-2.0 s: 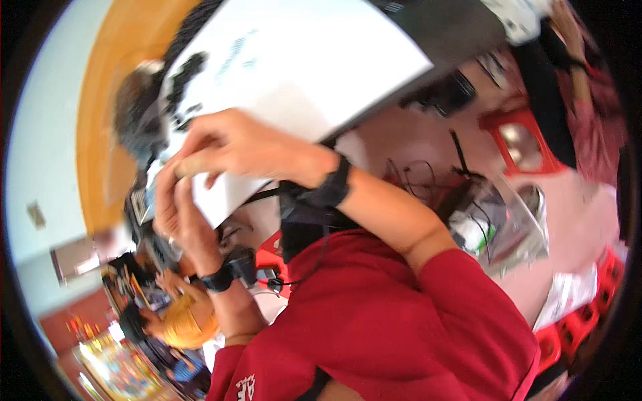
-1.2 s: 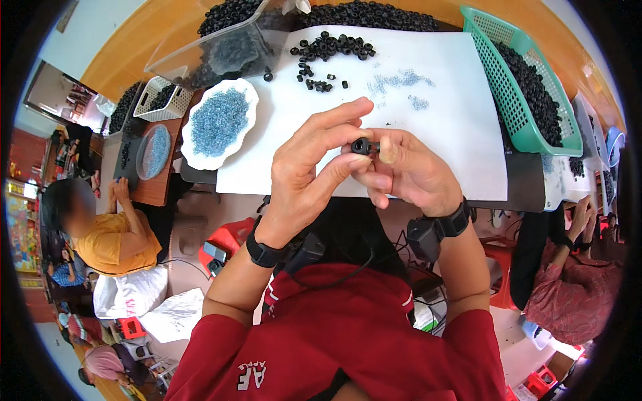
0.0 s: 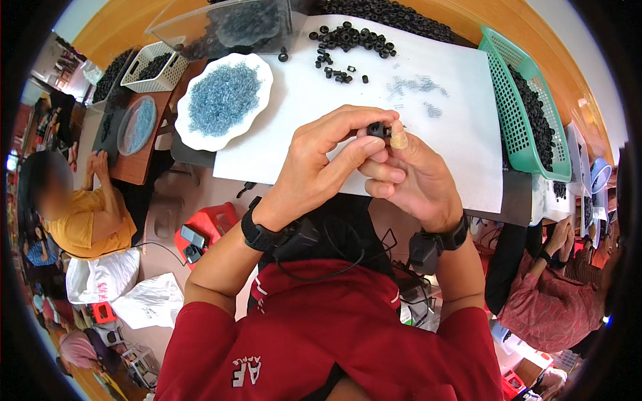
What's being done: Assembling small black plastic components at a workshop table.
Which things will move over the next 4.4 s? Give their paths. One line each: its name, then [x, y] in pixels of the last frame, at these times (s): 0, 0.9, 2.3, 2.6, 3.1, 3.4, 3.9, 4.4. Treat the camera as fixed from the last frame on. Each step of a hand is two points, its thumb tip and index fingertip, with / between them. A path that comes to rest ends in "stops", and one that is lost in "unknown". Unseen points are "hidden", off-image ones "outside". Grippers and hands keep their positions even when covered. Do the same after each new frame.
round black plastic cap with clip: [377, 130] [371, 130] [363, 124] [375, 120] [371, 118] [368, 116] [371, 122] [373, 123]
left hand: [373, 144]/[388, 119] [367, 140]/[383, 116] [381, 141]/[381, 110] [373, 134]/[381, 109] [370, 130]/[372, 110] [366, 129]/[367, 113] [371, 135]/[371, 117] [371, 137]/[374, 119]
right hand: [401, 119]/[379, 144] [388, 122]/[369, 139] [369, 133]/[365, 124] [391, 117]/[367, 128] [391, 108]/[372, 127] [399, 103]/[387, 127] [386, 112]/[387, 132] [381, 111]/[378, 131]

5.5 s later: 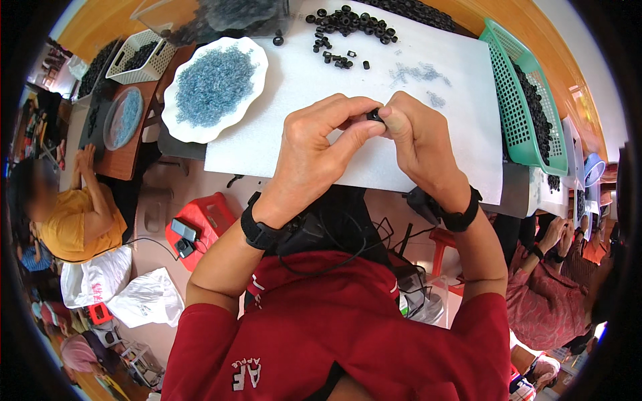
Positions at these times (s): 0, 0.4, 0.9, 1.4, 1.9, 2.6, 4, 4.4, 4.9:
round black plastic cap: hidden hidden hidden hidden hidden hidden [381, 40] [366, 62] [335, 112]
left hand: [373, 130]/[377, 109] [365, 132]/[364, 110] [363, 134]/[364, 110] [366, 132]/[375, 106] [382, 144]/[372, 93] [385, 143]/[379, 100] [344, 127]/[346, 108] [333, 116]/[333, 86] [334, 126]/[338, 107]
right hand: [382, 113]/[382, 119] [400, 97]/[381, 136] [390, 108]/[374, 137] [400, 109]/[358, 127] [365, 132]/[357, 117] [370, 127]/[364, 117] [389, 42]/[387, 40] [364, 65]/[366, 64] [347, 111]/[343, 111]

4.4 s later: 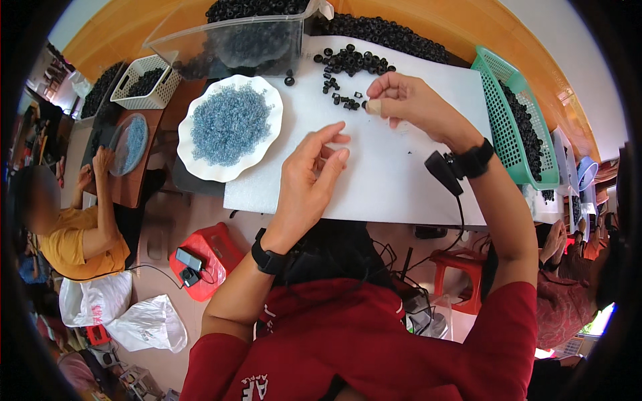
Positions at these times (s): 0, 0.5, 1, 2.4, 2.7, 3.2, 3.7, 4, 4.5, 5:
round black plastic cap: [372, 101] [347, 153] [348, 155] [353, 155] [353, 155] [339, 141] stops
small black plastic clip: [364, 104] [364, 104] [364, 104] [364, 104] [364, 104] [364, 104] [364, 115] [364, 122] [364, 136] [358, 135]
left hand: [345, 156]/[344, 127] [346, 166]/[350, 148] [347, 167]/[346, 150] [353, 166]/[353, 149] [352, 167]/[354, 152] [339, 150]/[340, 137] stops
right hand: [372, 106]/[373, 104] [360, 153]/[355, 152] [443, 118]/[443, 117] [377, 159]/[368, 153] [365, 156]/[365, 151] [375, 155]/[353, 129] [375, 103]/[377, 101] [372, 110]/[363, 105] [372, 145]/[356, 131] [364, 142]/[352, 127]

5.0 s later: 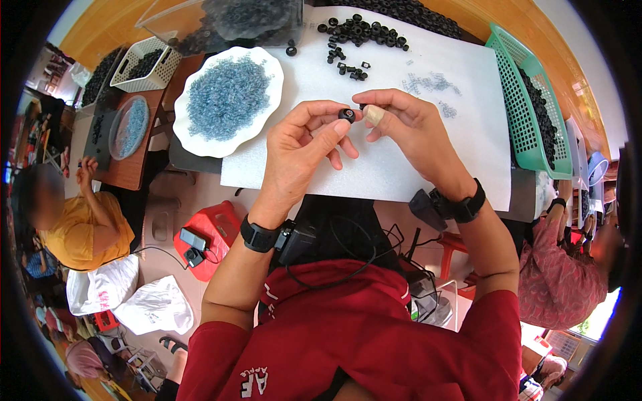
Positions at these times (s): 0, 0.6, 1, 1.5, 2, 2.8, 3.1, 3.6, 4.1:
round black plastic cap: [346, 115] [355, 120] [351, 117] [347, 114] [347, 114] [350, 118] [352, 118] [352, 121] [358, 125]
small black plastic clip: [363, 106] [363, 118] [362, 115] [361, 112] [360, 108] [358, 116] [360, 118] [358, 121] [367, 125]
left hand: [342, 125]/[344, 108] [349, 129]/[354, 114] [348, 125]/[352, 114] [348, 124]/[350, 108] [350, 129]/[350, 110] [353, 133]/[353, 113] [353, 132]/[354, 112] [353, 134]/[356, 115] [355, 140]/[359, 118]
right hand: [371, 114]/[357, 98] [373, 121]/[363, 113] [368, 118]/[362, 113] [364, 114]/[355, 110] [373, 107]/[366, 101] [370, 119]/[363, 111] [373, 118]/[363, 111] [370, 121]/[362, 115] [375, 119]/[363, 124]

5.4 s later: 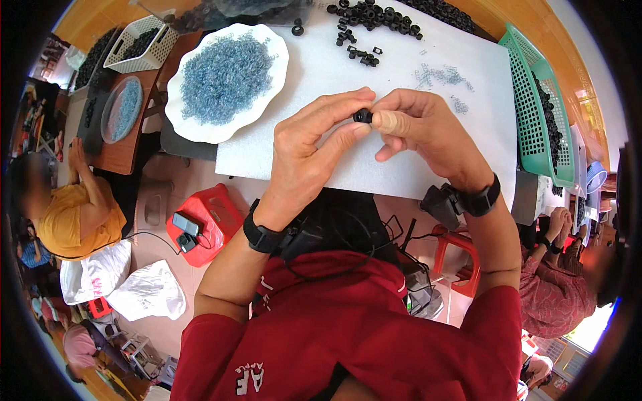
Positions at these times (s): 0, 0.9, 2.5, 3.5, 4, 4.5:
round black plastic cap: [362, 116] [369, 125] [368, 125] [372, 109] stops
left hand: [362, 129]/[370, 104] [365, 136]/[380, 113] [367, 135]/[374, 112] [373, 135]/[378, 92] [402, 131]/[384, 84] [395, 128]/[390, 94]
right hand: [381, 117]/[367, 122] [388, 123]/[374, 127] [387, 125]/[377, 124] [391, 113]/[359, 114] [385, 117]/[367, 100] [391, 118]/[372, 106]

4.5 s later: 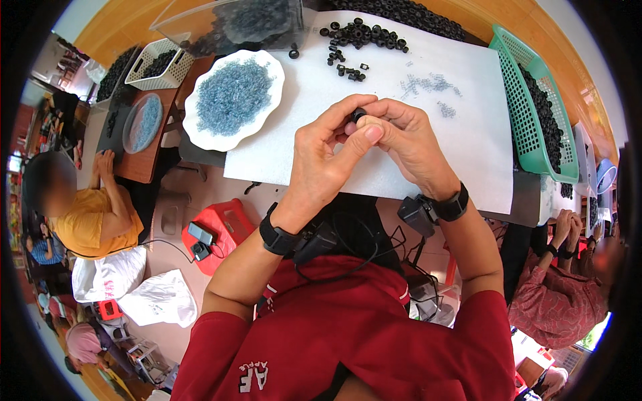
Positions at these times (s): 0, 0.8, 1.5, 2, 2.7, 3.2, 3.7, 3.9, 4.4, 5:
round black plastic cap: [358, 115] [409, 75] hidden hidden hidden hidden hidden hidden hidden hidden
round black plastic cap: hidden hidden hidden hidden [362, 105] [353, 124] stops
left hand: [374, 131]/[371, 102] [363, 124]/[353, 87] [354, 130]/[358, 116] [355, 134]/[361, 124] [350, 130]/[357, 104] [352, 134]/[355, 115] [350, 136]/[349, 120] [348, 133]/[348, 112] stops
right hand: [370, 123]/[356, 114] [427, 75]/[399, 75] [524, 49]/[513, 39] [405, 43]/[404, 42] [370, 110]/[358, 94] [363, 123]/[355, 99] [429, 102]/[423, 98] [462, 103]/[460, 101] [444, 99]/[441, 97] [431, 89]/[419, 85]

